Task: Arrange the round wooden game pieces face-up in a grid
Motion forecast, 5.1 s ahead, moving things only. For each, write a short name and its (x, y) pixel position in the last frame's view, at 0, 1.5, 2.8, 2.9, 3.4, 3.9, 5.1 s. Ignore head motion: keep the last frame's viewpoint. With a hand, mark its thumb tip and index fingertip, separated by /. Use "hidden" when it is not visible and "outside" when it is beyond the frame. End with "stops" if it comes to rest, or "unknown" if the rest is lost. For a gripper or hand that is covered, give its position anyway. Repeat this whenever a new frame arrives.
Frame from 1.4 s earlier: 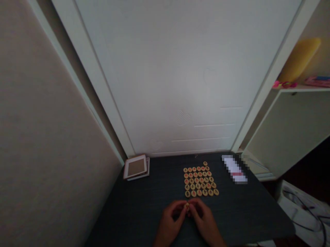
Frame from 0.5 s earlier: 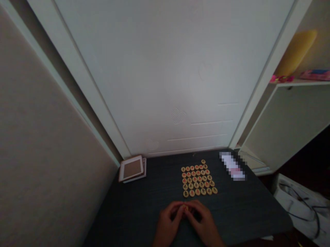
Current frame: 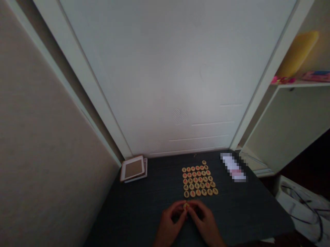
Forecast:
round wooden game piece: (186, 207) (214, 175) (211, 166) (211, 166) (211, 166) (211, 167) hidden
left hand: (188, 212)/(188, 204) (186, 209)/(186, 208) (184, 206)/(185, 207) (184, 206)/(185, 207) (186, 207)/(187, 210) (183, 205)/(184, 208) unknown
right hand: (188, 209)/(186, 205) (215, 175)/(213, 174) (212, 165)/(211, 165) (212, 165)/(211, 165) (212, 165)/(211, 165) (212, 164)/(211, 165) (204, 161)/(203, 162)

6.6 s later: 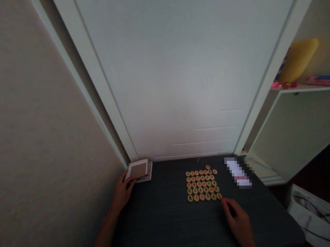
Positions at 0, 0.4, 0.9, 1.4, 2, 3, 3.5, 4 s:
box lid with brown cardboard interior: (138, 170) (153, 164) (189, 185) (189, 177) (175, 172) (175, 166) stops
left hand: (136, 180)/(136, 179) (144, 176)/(147, 170) (183, 205)/(178, 186) (185, 190)/(184, 182) (178, 188)/(178, 177) (174, 176)/(174, 169) (173, 176)/(175, 170) (151, 179)/(151, 171)
right hand: (223, 205)/(221, 202) (206, 195)/(204, 188) (199, 180)/(197, 172) (194, 175)/(190, 170) (187, 175)/(186, 166) (221, 197)/(218, 196) (220, 203)/(217, 200) (221, 203)/(219, 202)

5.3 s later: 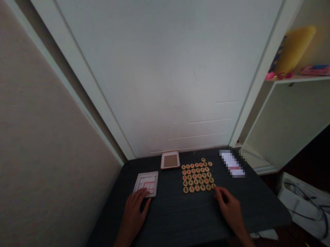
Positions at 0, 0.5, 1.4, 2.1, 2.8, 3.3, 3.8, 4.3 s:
white box tray with folded red-lined sheet: (146, 185) (145, 185) (159, 197) (171, 216) (172, 214) (172, 213) (173, 215) (174, 215)
left hand: (149, 200)/(149, 193) (149, 200)/(149, 194) (153, 204)/(152, 193) (163, 219)/(165, 207) (162, 221)/(164, 208) (161, 212)/(161, 203) (162, 200)/(163, 195) (163, 199)/(165, 198)
right hand: (217, 191)/(215, 190) (216, 191)/(214, 190) (179, 211)/(174, 203) (183, 222)/(176, 211) (181, 216)/(177, 215) (186, 219)/(180, 211) (203, 180)/(200, 177) (210, 161)/(207, 159)

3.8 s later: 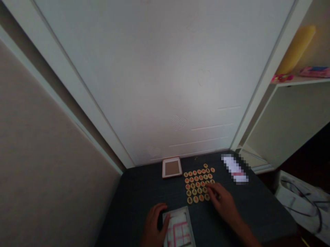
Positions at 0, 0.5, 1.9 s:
right hand: (209, 192)/(206, 187) (213, 168)/(210, 166) (224, 200)/(222, 196)

